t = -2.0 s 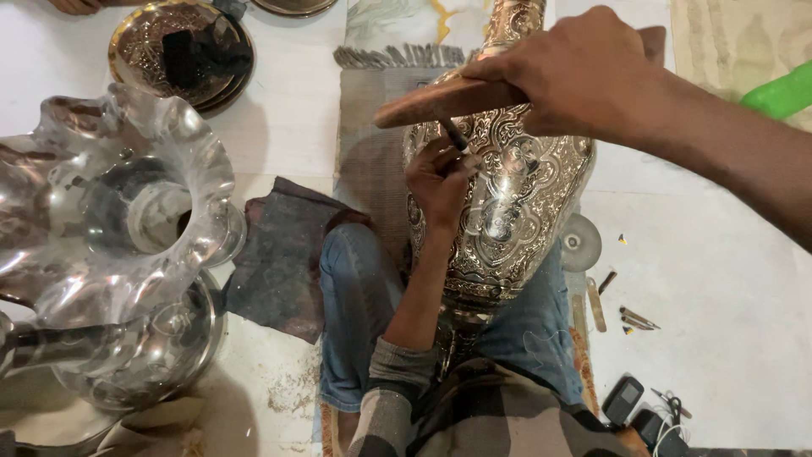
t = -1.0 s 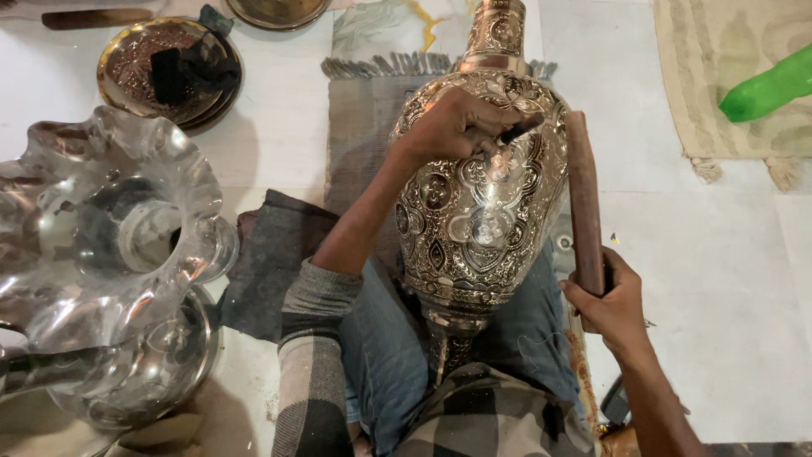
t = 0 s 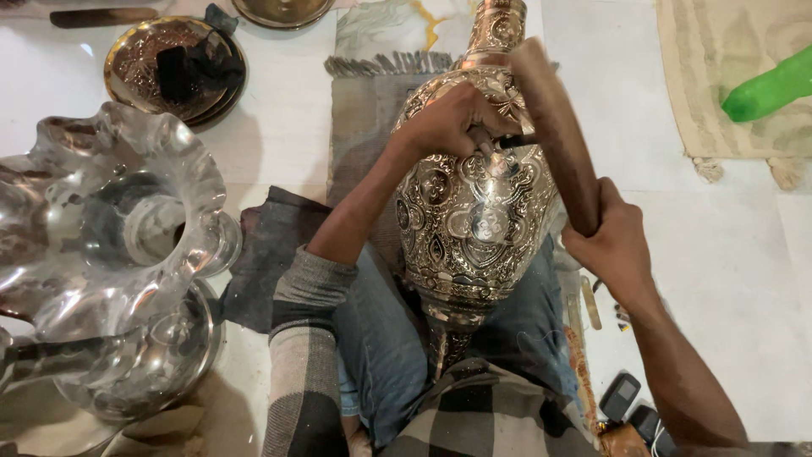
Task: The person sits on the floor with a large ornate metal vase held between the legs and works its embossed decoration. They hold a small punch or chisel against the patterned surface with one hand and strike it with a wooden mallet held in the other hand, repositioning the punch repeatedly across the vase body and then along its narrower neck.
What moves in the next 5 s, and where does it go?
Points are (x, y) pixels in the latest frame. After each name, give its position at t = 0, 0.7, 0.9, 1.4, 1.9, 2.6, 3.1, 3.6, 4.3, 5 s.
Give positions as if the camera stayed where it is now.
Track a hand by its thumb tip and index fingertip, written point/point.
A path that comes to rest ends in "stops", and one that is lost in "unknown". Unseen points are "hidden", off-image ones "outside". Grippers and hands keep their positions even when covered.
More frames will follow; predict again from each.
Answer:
wooden stick mallet: (562, 146) (608, 97) (596, 86) (545, 88) (547, 73) (521, 65) (502, 77) (496, 54) (455, 62) (445, 88)
small dark metal punch: (515, 141) (505, 127) (503, 119) (499, 117) (490, 115) (480, 113) (472, 111) (469, 109) (446, 119) (440, 126)
left hand: (471, 142)/(512, 131) (473, 129)/(507, 118) (479, 138)/(500, 119) (478, 142)/(499, 118) (469, 136)/(490, 107) (469, 138)/(483, 123) (467, 137)/(475, 122) (462, 141)/(473, 111) (442, 148)/(452, 126) (453, 152)/(452, 133)
right hand: (564, 220)/(583, 204) (573, 184)/(593, 164) (580, 181)/(599, 158) (577, 166)/(597, 142) (566, 163)/(583, 131) (554, 141)/(574, 107) (557, 134)/(568, 93) (555, 129)/(553, 93) (524, 115)/(521, 80) (498, 115)/(487, 73)

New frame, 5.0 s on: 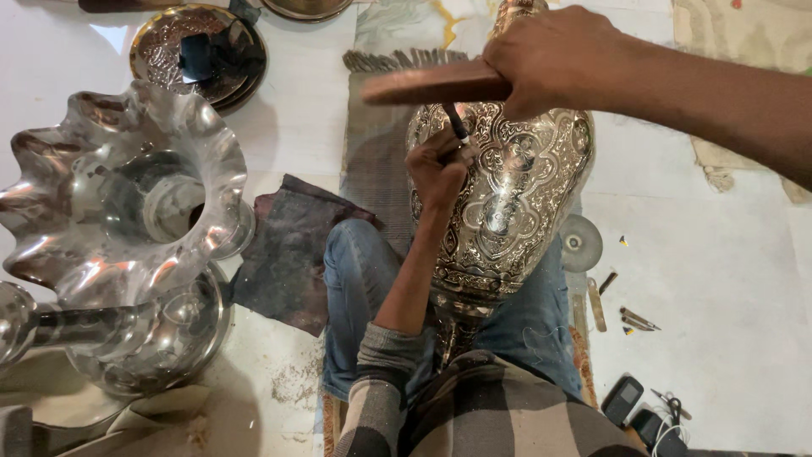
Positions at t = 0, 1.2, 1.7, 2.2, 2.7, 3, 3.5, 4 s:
wooden stick mallet: (464, 83) (443, 98) (417, 83) (465, 84) (575, 344) (585, 271) (564, 156) (567, 54)
small dark metal punch: (455, 122) (450, 135) (446, 140) (384, 168) (341, 242) (432, 120) (477, 122) (486, 118)
left hand: (467, 148)/(467, 130) (468, 154)/(462, 138) (466, 154)/(466, 145) (408, 174)/(396, 162) (356, 248)/(343, 236) (446, 147)/(442, 121) (464, 144)/(475, 113) (471, 138)/(481, 111)
right hand: (515, 111)/(506, 69) (488, 121)/(480, 89) (482, 122)/(475, 95) (534, 156)/(528, 118) (566, 382)/(570, 371) (560, 311)/(563, 298) (573, 237)/(591, 201) (607, 143)/(616, 108)

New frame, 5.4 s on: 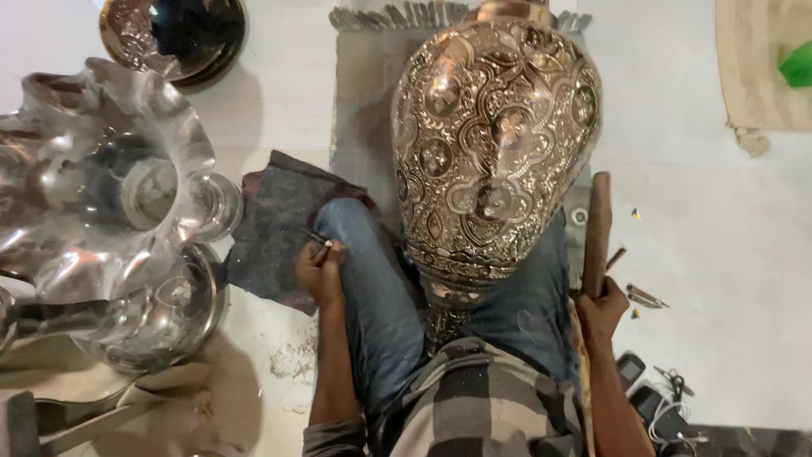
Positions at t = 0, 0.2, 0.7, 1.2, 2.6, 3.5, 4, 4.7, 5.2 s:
large ornate metal vase: (492, 145) (492, 145) (492, 145) (486, 152) (499, 184) (496, 200) (534, 177) (570, 185) (566, 180)
wooden stick mallet: (596, 248) (580, 289) (583, 288) (589, 286) stops
small dark metal punch: (318, 239) (303, 250) (356, 248) (372, 258) (415, 303) (423, 310) (416, 302) (416, 286) (410, 269)
left hand: (335, 238)/(329, 244) (323, 250)/(318, 254) (364, 247)/(368, 249) (387, 252)/(390, 260) (430, 316)/(426, 298) (476, 331)/(444, 309) (470, 316)/(439, 300) (452, 300)/(450, 283) (445, 279)/(455, 276)
right hand: (575, 283)/(585, 278) (571, 319)/(596, 307) (551, 271)/(558, 253) (479, 270)/(454, 268) (518, 316)/(498, 308) (502, 326)/(487, 320) (426, 285)/(421, 251) (461, 276)/(461, 236) (411, 244)/(416, 222)

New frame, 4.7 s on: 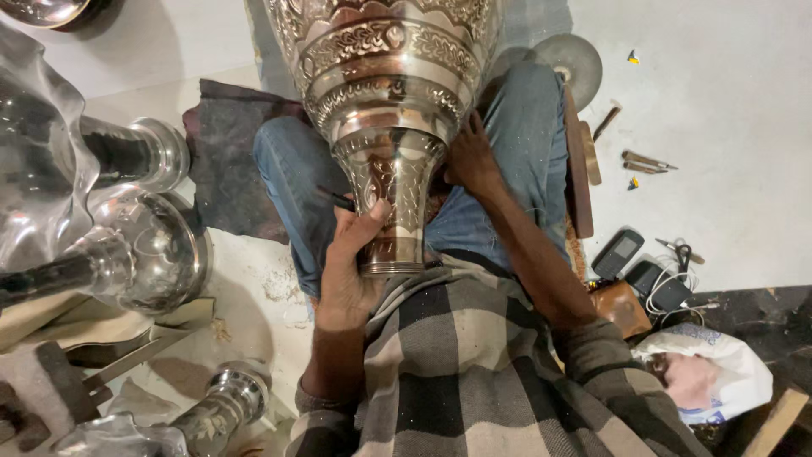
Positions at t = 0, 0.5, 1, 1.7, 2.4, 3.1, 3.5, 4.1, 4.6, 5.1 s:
large ornate metal vase: (384, 36) (386, 25) (384, 4) outside outside outside (385, 68) (395, 113) (384, 145) (408, 159)
small dark metal punch: (337, 201) (323, 184) (319, 175) (319, 168) (336, 181) (345, 187) (374, 218) (389, 234) (393, 247) (363, 255)
left hand: (376, 208)/(382, 190) (362, 187)/(385, 181) (357, 173)/(388, 172) (357, 179)/(378, 162) (380, 193)/(383, 171) (393, 209)/(388, 184) (422, 249)/(407, 215) (428, 270)/(421, 225) (441, 280)/(418, 233) (384, 263)/(388, 259)
right hand: (444, 177)/(438, 132) (379, 153)/(381, 127) (389, 162)/(387, 141) (399, 182)/(383, 167) (402, 153)/(390, 132) (420, 169)/(427, 120) (448, 126)/(443, 112) (467, 138)/(459, 124) (480, 146)/(477, 129) (504, 185)/(500, 163)

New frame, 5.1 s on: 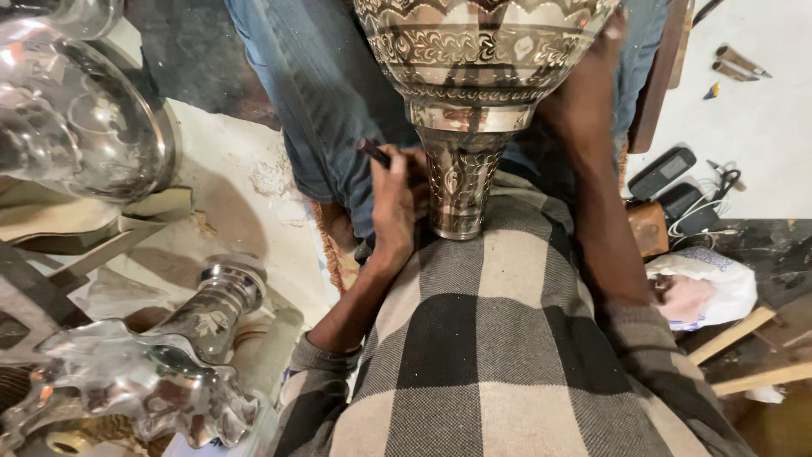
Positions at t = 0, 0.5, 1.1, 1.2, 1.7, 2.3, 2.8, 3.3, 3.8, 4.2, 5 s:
large ornate metal vase: (482, 32) (483, 10) stops
wooden stick mallet: (657, 74) (650, 79) (600, 182) (591, 175) (611, 187) (590, 186) (601, 161) (572, 190) (658, 141) (635, 154) (589, 158)
small dark metal punch: (376, 154) (479, 187) (486, 194) (486, 197) (502, 199) (491, 190) (490, 194) (487, 194) (483, 194) (482, 192) (482, 185)
left hand: (403, 166)/(404, 159) (476, 203)/(490, 176) (451, 221)/(482, 183) (451, 226)/(481, 185) (451, 239)/(492, 188) (447, 235)/(478, 184) (445, 240)/(480, 187) (445, 239)/(478, 187) (445, 236)/(474, 183) (452, 234)/(474, 184) (456, 225)/(480, 172)
right hand: (548, 73)/(551, 42) (625, 104)/(658, 81) (587, 215)/(603, 191) (577, 224)/(597, 208) (588, 237)/(598, 218) (605, 226)/(608, 213) (591, 222)/(600, 213) (598, 217)/(602, 195) (591, 209)/(598, 191) (599, 204)/(618, 205) (635, 201)/(624, 165)

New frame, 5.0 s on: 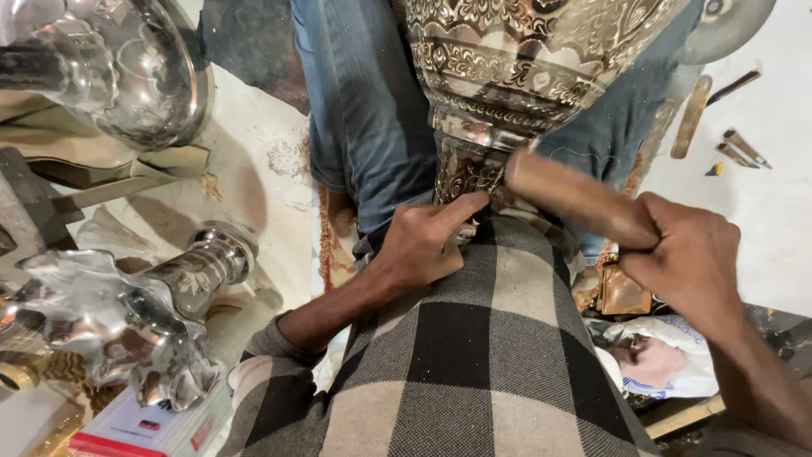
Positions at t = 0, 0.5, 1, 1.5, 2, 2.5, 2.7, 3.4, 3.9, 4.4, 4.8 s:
wooden stick mallet: (589, 203) (585, 210) (650, 181) (610, 188) (619, 202) (610, 213) (626, 209) (633, 204) (609, 191) (591, 178) (591, 153)
small dark metal punch: (485, 206) (485, 205) (484, 206) (485, 206) (485, 203) (483, 205) (484, 204) (480, 203) (478, 200) stops
left hand: (452, 239)/(485, 192) (448, 233)/(485, 197) (449, 223)/(478, 193) (443, 219)/(478, 196) (449, 215)/(478, 195) (447, 211)/(480, 190) (445, 210)/(480, 186) (447, 207)/(480, 190) (455, 205)/(480, 193) (462, 210)/(478, 194) (468, 204)/(473, 184)
right hand: (625, 255)/(621, 219) (625, 253)/(631, 226) (613, 239)/(635, 238) (636, 254)/(653, 226) (642, 263)/(646, 231) (669, 272)/(686, 254) (667, 274)/(679, 247) (678, 266)/(690, 236) (687, 250)/(708, 224) (659, 236)/(664, 207) (666, 228)/(669, 188)

